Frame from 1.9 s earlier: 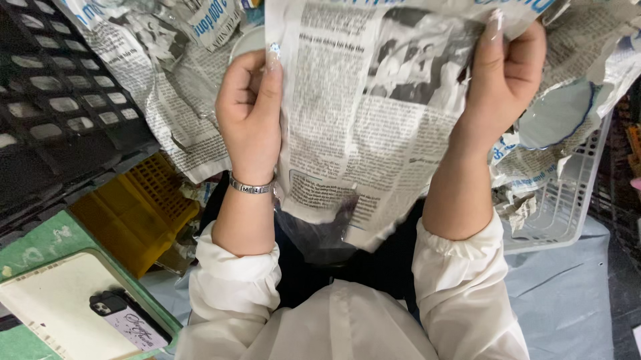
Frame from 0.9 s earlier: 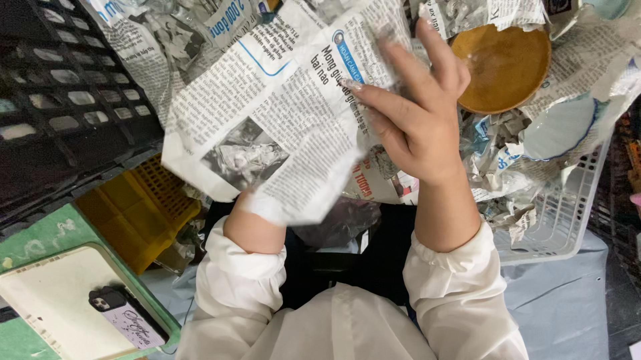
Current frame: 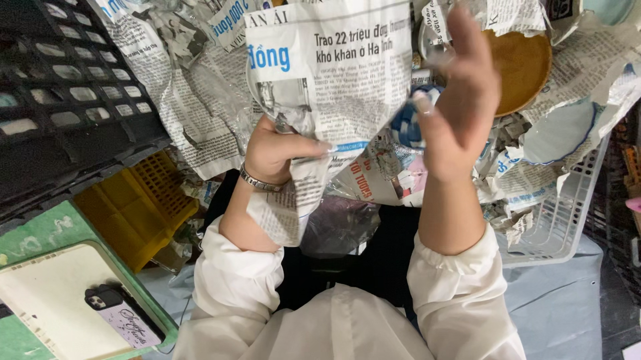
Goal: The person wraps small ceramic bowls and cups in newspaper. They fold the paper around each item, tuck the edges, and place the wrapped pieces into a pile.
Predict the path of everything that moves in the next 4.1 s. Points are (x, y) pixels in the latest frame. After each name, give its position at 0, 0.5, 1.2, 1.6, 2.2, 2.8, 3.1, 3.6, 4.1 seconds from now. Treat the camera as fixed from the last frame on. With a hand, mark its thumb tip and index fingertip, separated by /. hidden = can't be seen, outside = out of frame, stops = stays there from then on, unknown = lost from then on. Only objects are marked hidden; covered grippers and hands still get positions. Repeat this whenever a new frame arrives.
large newspaper sheet with photos: (325, 90) (319, 99) (356, 89) (393, 100) (376, 152) (373, 119) (378, 151) (361, 138) (360, 94)
left hand: (321, 148)/(329, 99) (297, 152)/(292, 126) (315, 114)/(306, 84) (311, 125)/(320, 115) (320, 143)/(323, 129) (327, 118)/(299, 35) (328, 129)/(328, 63) (318, 109)/(302, 27) (316, 96)/(265, 33)
right hand: (417, 96)/(433, 62) (390, 139)/(429, 25) (432, 92)/(515, 9) (452, 99)/(501, 35) (447, 115)/(443, 122) (431, 114)/(435, 107) (552, 96)/(569, 69) (410, 115)/(407, 107) (418, 110)/(415, 90)

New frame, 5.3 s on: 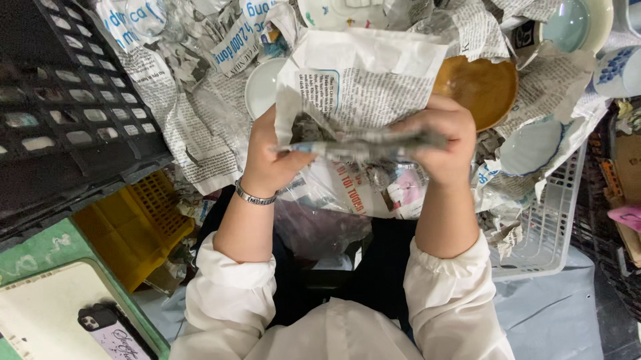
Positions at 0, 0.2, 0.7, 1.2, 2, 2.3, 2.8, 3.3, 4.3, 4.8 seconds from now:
large newspaper sheet with photos: (361, 95) (356, 77) (350, 77) (351, 114) (208, 83) (265, 94) hidden hidden hidden hidden
small white ceramic bowl: (272, 88) (272, 88) (272, 88) (272, 88) (272, 88) (275, 79) (280, 93) (278, 110) (267, 114) (267, 114)
crumpled torn newspaper piece: hidden (259, 4) (259, 4) (259, 4) (259, 4) (259, 4) (259, 4) (259, 4) (259, 4) outside
left hand: (320, 142)/(316, 126) (315, 117)/(307, 96) (308, 107)/(267, 55) (329, 155)/(339, 100) (173, 93)/(182, 69) (229, 101)/(234, 79) (266, 90)/(274, 78) (283, 94)/(272, 74) (257, 74)/(226, 60) (259, 22)/(253, 14)
right hand: (398, 136)/(401, 129) (402, 115)/(413, 105) (389, 155)/(411, 76) (373, 107)/(390, 74) (296, 146)/(280, 112) (309, 125)/(308, 121) (315, 131)/(300, 120) (289, 164)/(291, 138) (296, 160)/(283, 134) (290, 166)/(272, 138)

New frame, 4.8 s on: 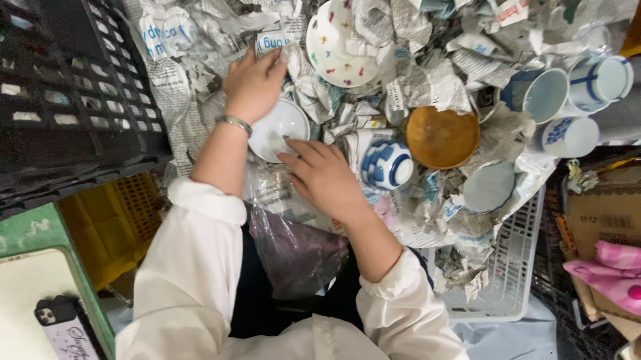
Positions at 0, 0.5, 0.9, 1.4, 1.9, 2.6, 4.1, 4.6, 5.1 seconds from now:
crumpled torn newspaper piece: (268, 32) (259, 2) (288, 114) (352, 123) (365, 129) (384, 130) (360, 142) (337, 138) (346, 135)
left hand: (281, 58)/(275, 51) (287, 28)/(284, 16) (252, 129)/(254, 90) (332, 141)/(314, 96) (333, 145)/(319, 134) (348, 181)/(351, 170) (330, 141)/(332, 144) (313, 127)/(306, 156) (350, 163)/(348, 147)
right hand: (292, 179)/(280, 152) (294, 180)/(281, 152) (318, 159)/(353, 109) (360, 151)/(358, 133) (390, 141)/(416, 112) (409, 136)/(412, 111) (381, 143)/(408, 109) (371, 159)/(376, 132) (358, 155)/(370, 152)

